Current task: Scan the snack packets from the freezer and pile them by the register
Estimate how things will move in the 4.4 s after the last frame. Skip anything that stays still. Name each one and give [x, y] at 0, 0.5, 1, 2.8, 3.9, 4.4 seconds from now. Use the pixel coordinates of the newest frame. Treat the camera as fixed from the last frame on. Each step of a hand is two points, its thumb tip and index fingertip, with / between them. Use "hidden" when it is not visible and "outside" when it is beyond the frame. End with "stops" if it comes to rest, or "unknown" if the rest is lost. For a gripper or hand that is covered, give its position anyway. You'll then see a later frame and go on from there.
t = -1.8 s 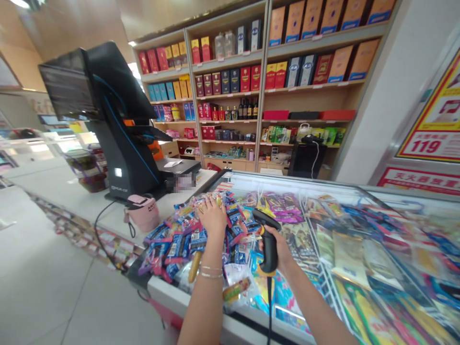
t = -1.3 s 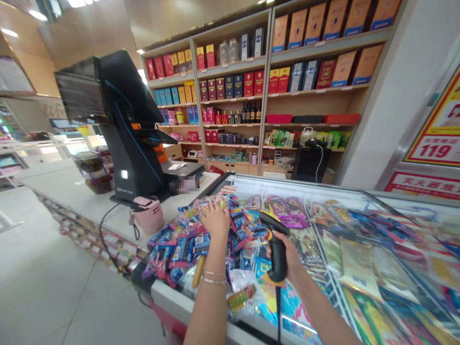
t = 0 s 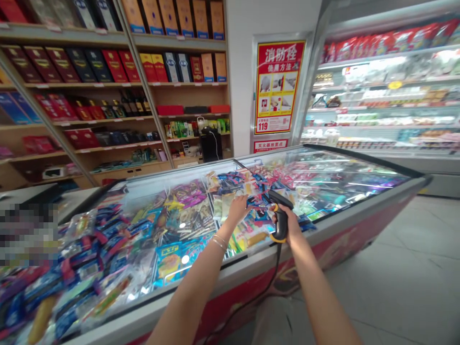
black and yellow barcode scanner: [280, 216] [280, 216] [279, 217] [212, 232] [201, 226] [135, 253]
blue and pink snack packet: [253, 202] [249, 203] [244, 201] [164, 215] hidden [18, 272]
left hand: [252, 207]/[249, 195] [247, 209]/[245, 202] [247, 204]/[242, 201] [167, 203]/[164, 214] unknown
right hand: [279, 205]/[276, 208] [278, 205]/[275, 209] [279, 205]/[275, 209] [204, 222]/[204, 227] [195, 216]/[192, 222] [128, 242]/[128, 252]

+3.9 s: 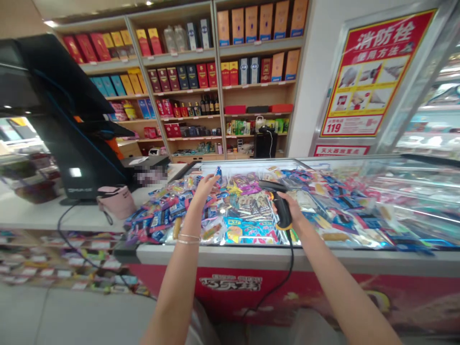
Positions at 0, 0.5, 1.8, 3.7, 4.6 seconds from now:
black and yellow barcode scanner: [280, 203] [227, 208] [228, 208] [378, 205] hidden
clear packet with yellow snack: [334, 237] [334, 237] [334, 237] [334, 237] [297, 215]
right hand: [276, 193]/[272, 198] [223, 198]/[221, 205] [225, 197]/[222, 202] [378, 193]/[362, 193] unknown

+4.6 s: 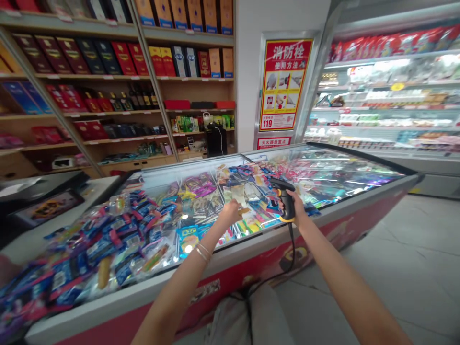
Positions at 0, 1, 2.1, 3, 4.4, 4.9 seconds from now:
clear packet with yellow snack: [242, 210] [197, 185] [202, 187] stops
left hand: [239, 216]/[241, 208] [193, 193]/[193, 188] [197, 193]/[197, 189] stops

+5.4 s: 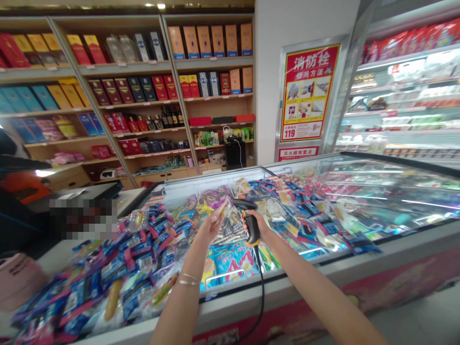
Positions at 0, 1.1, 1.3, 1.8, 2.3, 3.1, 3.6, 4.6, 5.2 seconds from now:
black and yellow barcode scanner: [250, 221] [247, 229] [245, 230] [245, 236] [245, 230] [165, 246] [171, 245] [103, 235] [274, 177]
clear packet with yellow snack: [221, 209] [204, 207] [201, 215] [205, 214] [205, 212] [101, 235] [90, 243] hidden hidden
left hand: [216, 211]/[214, 208] [202, 204]/[199, 208] [191, 204]/[194, 212] [209, 209]/[196, 202] [209, 209]/[198, 203] [110, 231]/[113, 227] [99, 241]/[100, 236] [0, 333]/[47, 299] [84, 257]/[107, 246]
right hand: [246, 210]/[245, 216] [237, 220]/[239, 228] [234, 223]/[238, 231] [234, 233]/[241, 239] [236, 225]/[238, 230] [158, 234]/[157, 241] [165, 234]/[164, 240] [98, 215]/[104, 224] [266, 160]/[267, 167]

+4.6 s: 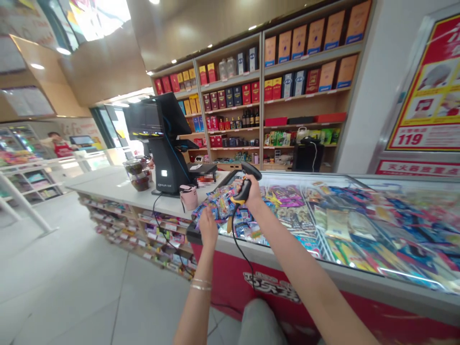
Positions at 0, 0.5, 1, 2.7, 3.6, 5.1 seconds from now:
black and yellow barcode scanner: [246, 184] [392, 171] outside outside [321, 212] [283, 207]
clear packet with yellow snack: hidden hidden [332, 189] hidden [283, 190] [233, 183]
left hand: [207, 210]/[212, 207] [234, 193]/[237, 193] [315, 201]/[316, 200] unknown
right hand: [246, 173]/[246, 179] [387, 156]/[386, 162] outside outside [317, 203]/[315, 207] [281, 199]/[278, 201]

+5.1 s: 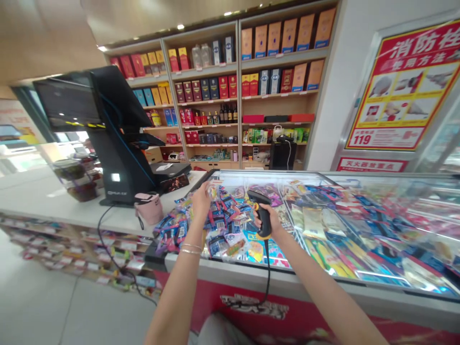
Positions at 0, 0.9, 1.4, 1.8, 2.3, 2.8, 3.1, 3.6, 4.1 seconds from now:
black and yellow barcode scanner: [263, 215] [254, 221] [254, 221] [254, 220] [289, 213] [408, 227] [455, 258] [452, 263] [443, 257]
blue and pink snack packet: hidden hidden hidden hidden hidden hidden hidden [381, 231] [372, 228]
left hand: [210, 191]/[211, 183] [213, 200]/[212, 195] [214, 198]/[212, 195] [214, 197]/[211, 193] [221, 193]/[216, 191] [303, 203]/[297, 196] [364, 228]/[362, 216] [385, 237]/[381, 226] [370, 235]/[365, 213]
right hand: [260, 205]/[257, 209] [251, 211]/[248, 216] [250, 211]/[248, 216] [251, 211]/[247, 214] [287, 204]/[284, 207] [408, 215]/[398, 217] [451, 241]/[443, 244] [445, 244]/[437, 247] [434, 242]/[429, 245]

